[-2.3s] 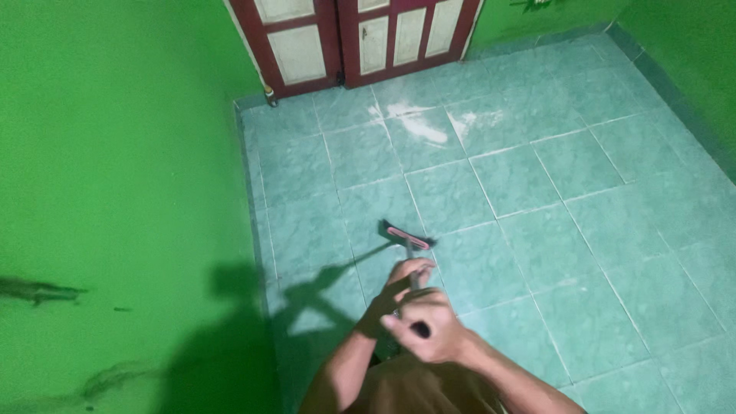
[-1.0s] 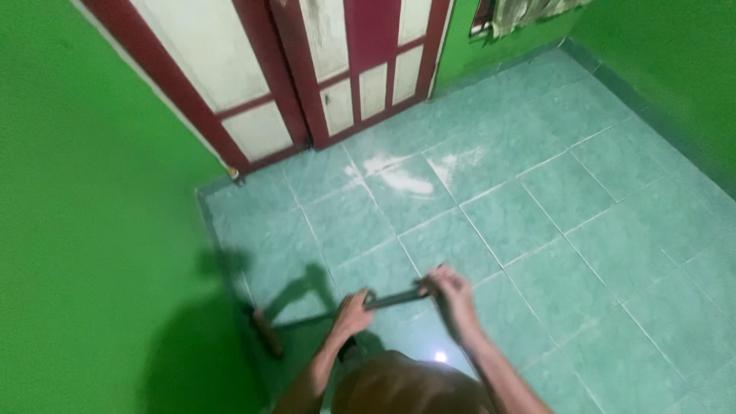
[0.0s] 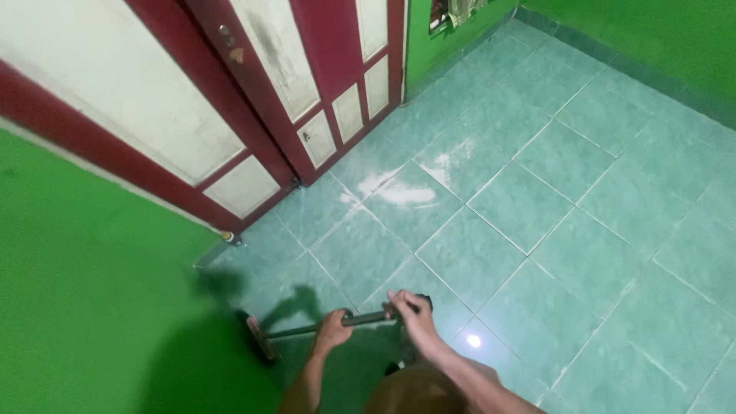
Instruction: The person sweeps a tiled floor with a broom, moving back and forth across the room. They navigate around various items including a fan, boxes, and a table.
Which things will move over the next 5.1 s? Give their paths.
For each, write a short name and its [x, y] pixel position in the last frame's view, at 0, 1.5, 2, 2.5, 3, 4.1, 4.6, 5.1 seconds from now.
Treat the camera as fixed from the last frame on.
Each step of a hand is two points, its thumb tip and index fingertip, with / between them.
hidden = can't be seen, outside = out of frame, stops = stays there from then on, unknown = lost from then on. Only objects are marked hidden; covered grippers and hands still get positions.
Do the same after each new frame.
broom with pink head and dark handle: [311, 329] [397, 118] [470, 140] [548, 87] [572, 127] [518, 13] [528, 25] outside
left hand: [358, 314]/[358, 307] [411, 164]/[417, 157] [470, 178]/[468, 181] [541, 135]/[541, 135] [543, 162]/[543, 164] [524, 62]/[529, 64] [549, 67]/[550, 68] outside
right hand: [397, 290]/[397, 309] [375, 105]/[382, 126] [497, 75]/[491, 99] [556, 80]/[564, 98] [627, 54]/[625, 73] outside/[533, 2] outside outside

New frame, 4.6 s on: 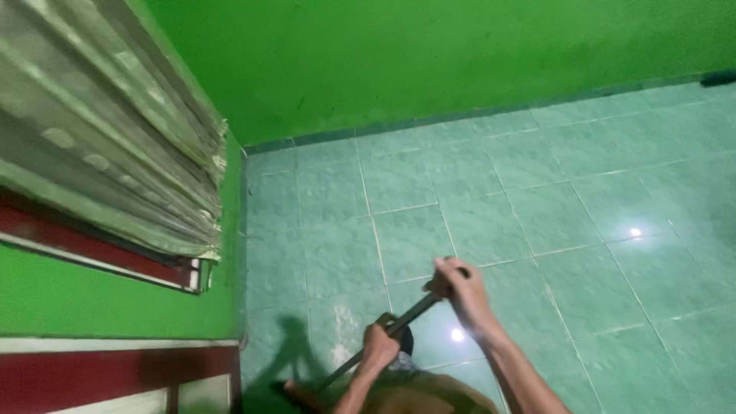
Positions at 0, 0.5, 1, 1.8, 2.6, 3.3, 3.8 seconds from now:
broom with pink head and dark handle: [357, 359] [426, 215] [306, 243] [303, 175] [362, 91] [331, 79] [428, 49]
left hand: [400, 325]/[399, 321] [439, 243]/[441, 229] [348, 248]/[349, 244] [349, 198]/[354, 194] [395, 121]/[400, 118] [358, 110]/[358, 115] [427, 104]/[424, 104]
right hand: [444, 264]/[450, 289] [407, 244]/[426, 256] [387, 188]/[385, 207] [390, 135]/[382, 151] [427, 57]/[426, 75] [374, 46]/[367, 58] [397, 16]/[397, 33]

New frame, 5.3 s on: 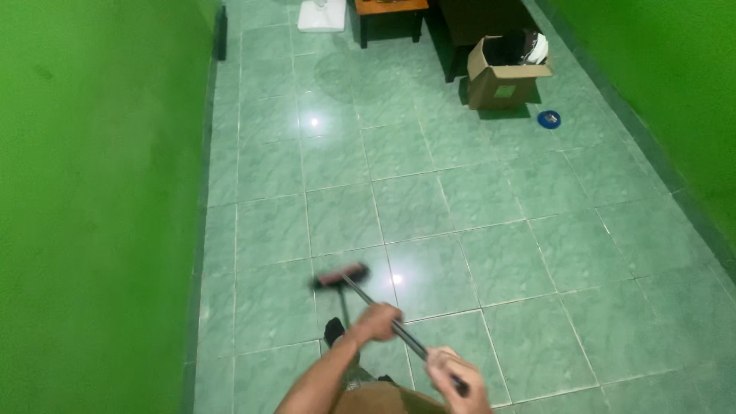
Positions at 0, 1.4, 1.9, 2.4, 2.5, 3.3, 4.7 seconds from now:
broom with pink head and dark handle: [368, 300] [380, 122] [358, 127] [406, 55] [386, 75] [400, 21] outside
left hand: [394, 328]/[397, 324] [423, 167]/[429, 158] [387, 163]/[386, 163] [392, 99]/[423, 88] [402, 107]/[417, 106] [427, 67]/[430, 64] [388, 25]/[388, 22]
right hand: [430, 367]/[441, 380] [427, 88]/[436, 115] [414, 139]/[416, 148] [419, 36]/[431, 48] [410, 48]/[419, 59] outside outside

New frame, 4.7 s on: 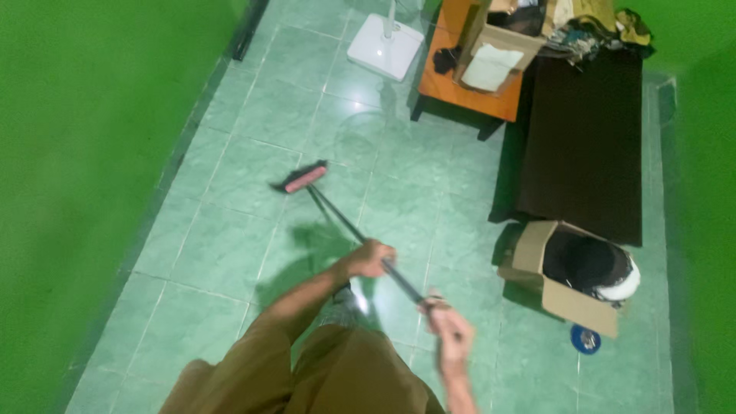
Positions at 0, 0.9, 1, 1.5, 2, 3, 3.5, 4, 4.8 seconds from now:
broom with pink head and dark handle: [354, 231] [353, 152] [391, 147] [449, 139] [442, 99] [298, 193] [273, 59] [263, 103] outside
left hand: [391, 269]/[394, 264] [389, 192]/[391, 188] [425, 192]/[434, 183] [479, 176]/[478, 174] [473, 118]/[461, 126] [311, 205]/[308, 213] [304, 94]/[304, 93] [271, 124]/[270, 126] [241, 31]/[241, 22]
right hand: [437, 315]/[430, 320] [433, 201]/[428, 216] [485, 187]/[482, 203] [538, 149]/[530, 155] [563, 13]/[553, 38] [280, 128]/[289, 138] [243, 65]/[270, 69] [254, 37]/[262, 54] outside

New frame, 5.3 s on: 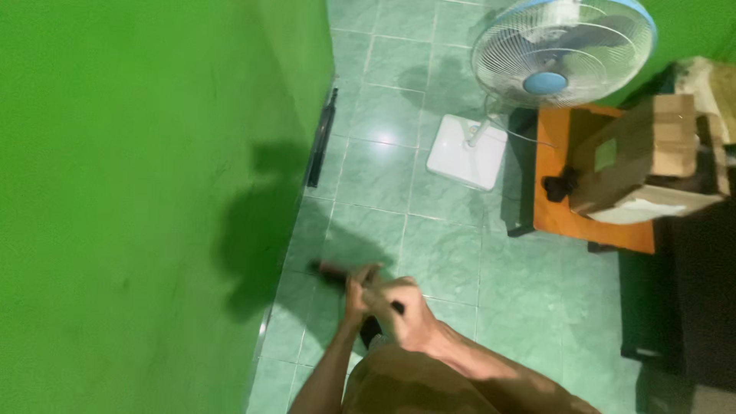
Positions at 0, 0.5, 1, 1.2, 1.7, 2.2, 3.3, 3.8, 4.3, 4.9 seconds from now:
broom with pink head and dark handle: [345, 276] [452, 272] [431, 175] [418, 124] [431, 148] [384, 47] outside [392, 16] outside outside
left hand: [376, 272]/[378, 276] [502, 290]/[500, 291] [452, 211]/[454, 211] [443, 163]/[442, 162] [428, 172]/[426, 169] [408, 96]/[409, 95] [418, 37]/[419, 37] [430, 56]/[429, 58] [443, 9]/[448, 8] [410, 0]/outside
right hand: [370, 296]/[386, 311] [541, 258]/[545, 283] [502, 193]/[502, 216] [478, 161]/[477, 181] [452, 85]/[450, 107] [394, 37]/[400, 57] outside outside outside outside

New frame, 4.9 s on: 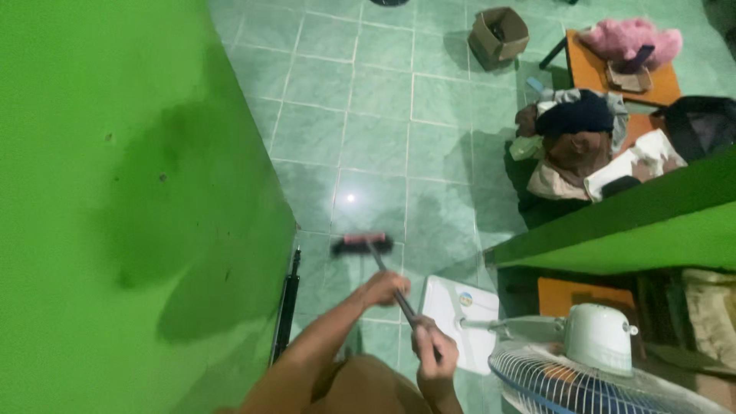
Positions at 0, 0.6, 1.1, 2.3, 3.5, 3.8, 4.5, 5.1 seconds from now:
broom with pink head and dark handle: [382, 267] [400, 227] [403, 125] [415, 78] [371, 8] outside outside outside
left hand: [402, 295]/[405, 294] [434, 261]/[443, 258] [439, 157]/[440, 154] [425, 110]/[427, 109] [385, 28]/[383, 35] outside outside outside/[343, 7]
right hand: [427, 328]/[420, 343] [451, 218]/[441, 239] [498, 130]/[490, 152] [430, 25]/[430, 40] outside outside outside outside

